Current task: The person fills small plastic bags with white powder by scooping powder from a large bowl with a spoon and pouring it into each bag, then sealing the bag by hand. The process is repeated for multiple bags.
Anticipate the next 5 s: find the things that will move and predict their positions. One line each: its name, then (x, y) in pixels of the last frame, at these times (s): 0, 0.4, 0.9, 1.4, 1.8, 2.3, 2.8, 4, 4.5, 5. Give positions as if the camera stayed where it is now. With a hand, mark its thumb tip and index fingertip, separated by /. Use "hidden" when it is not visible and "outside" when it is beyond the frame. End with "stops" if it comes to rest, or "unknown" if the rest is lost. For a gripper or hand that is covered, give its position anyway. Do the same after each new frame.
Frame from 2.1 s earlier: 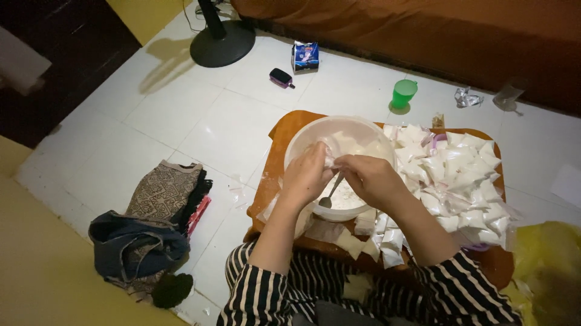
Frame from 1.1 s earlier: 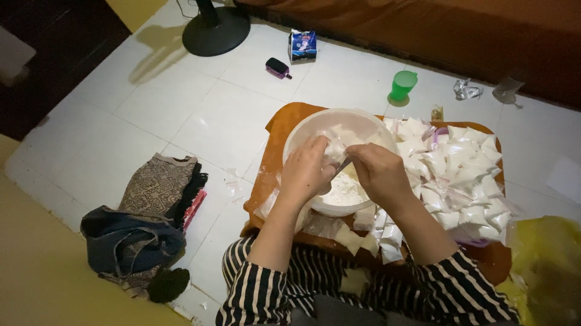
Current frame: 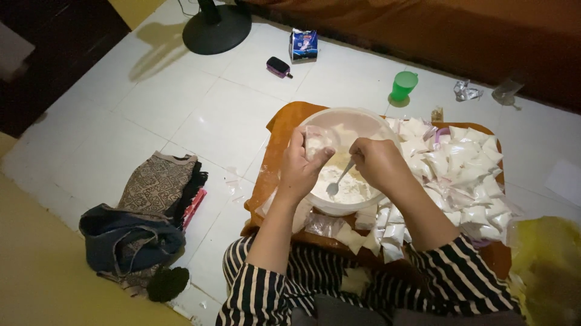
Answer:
metal spoon: (347, 169) (344, 173) (366, 140) (396, 128) (403, 121) (398, 125) (397, 125) (406, 119) (394, 125) (363, 148)
left hand: (336, 149)/(320, 135) (335, 147)/(319, 137) (335, 144)/(321, 133) (336, 151)/(322, 141) (338, 153)/(323, 140) (339, 154)/(324, 142) (339, 153)/(324, 144) (342, 157)/(322, 138) (343, 157)/(323, 138) (344, 157)/(326, 150)
right hand: (356, 161)/(354, 155) (354, 168)/(348, 165) (395, 131)/(391, 123) (447, 116)/(446, 109) (458, 108)/(460, 102) (451, 112)/(453, 103) (447, 112)/(451, 105) (460, 105)/(465, 99) (448, 110)/(452, 102) (386, 136)/(385, 141)

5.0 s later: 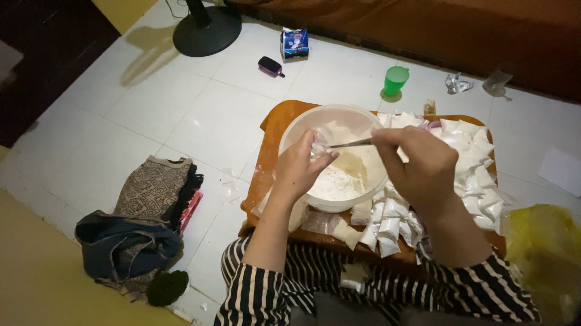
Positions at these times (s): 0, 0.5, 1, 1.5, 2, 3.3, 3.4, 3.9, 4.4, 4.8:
metal spoon: (356, 143) (351, 151) (387, 128) (334, 164) (335, 163) (378, 125) (379, 126) (385, 118) (378, 122) (355, 141)
small clear plastic bag: (320, 145) (318, 143) (310, 138) (310, 139) (310, 139) (315, 142) (315, 142) stops
left hand: (337, 154)/(320, 147) (333, 148)/(321, 143) (319, 139)/(315, 130) (321, 140)/(317, 137) (322, 140)/(316, 135) (331, 143)/(314, 144) (331, 142)/(314, 144) (326, 146)/(312, 146) (331, 150)/(315, 145) (334, 153)/(318, 146)
right hand: (378, 131)/(377, 136) (369, 158)/(366, 161) (421, 123)/(421, 123) (341, 154)/(339, 155) (344, 154)/(341, 157) (423, 118)/(419, 114) (423, 118)/(420, 113) (432, 112)/(432, 106) (427, 112)/(428, 103) (381, 129)/(378, 132)

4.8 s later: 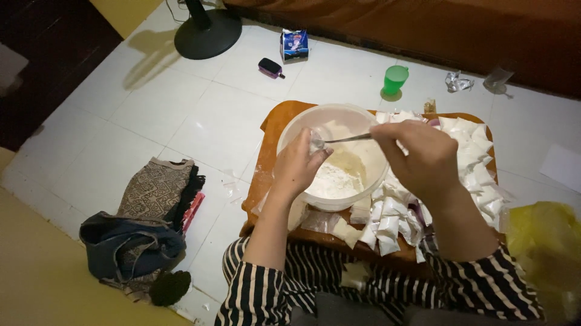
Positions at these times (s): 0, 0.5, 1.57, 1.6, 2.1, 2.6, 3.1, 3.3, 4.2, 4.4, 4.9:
metal spoon: (352, 139) (377, 122) (356, 175) (356, 175) (348, 142) (377, 111) (375, 116) (367, 122) (381, 129) (362, 149) hidden
right hand: (378, 127)/(374, 129) (416, 118)/(413, 124) (361, 159)/(361, 160) (361, 159)/(361, 161) (363, 133)/(362, 129) (422, 100)/(422, 91) (420, 97)/(422, 89) (407, 103)/(406, 98) (409, 114)/(403, 116) (377, 136)/(374, 139) (369, 149)/(364, 154)

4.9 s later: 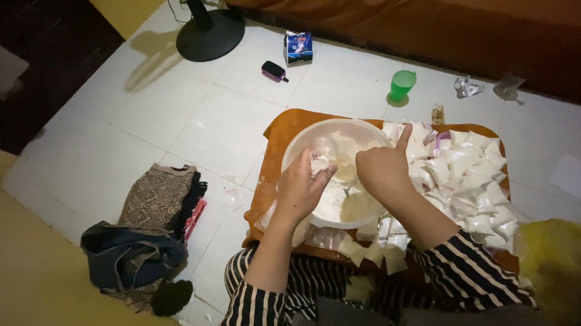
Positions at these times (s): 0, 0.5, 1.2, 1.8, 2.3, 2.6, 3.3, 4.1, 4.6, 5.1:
small clear plastic bag: (322, 159) (323, 158) (322, 160) (336, 168) (337, 175) (338, 177) (336, 174) (341, 173) stops
left hand: (336, 166)/(320, 159) (337, 168)/(319, 160) (333, 172)/(318, 159) (329, 170)/(329, 163) (330, 180)/(329, 167) (325, 180)/(327, 172) (326, 179)/(325, 173) (333, 181)/(328, 156) (334, 173)/(332, 170) (330, 168)/(333, 169)
right hand: (376, 164)/(371, 169) (378, 167)/(370, 170) (329, 173)/(326, 162) (352, 166)/(345, 168) (346, 172)/(343, 175) (346, 174)/(344, 178) (346, 173)/(342, 174) (357, 168)/(353, 169) (358, 167)/(354, 167) (355, 167)/(355, 162)

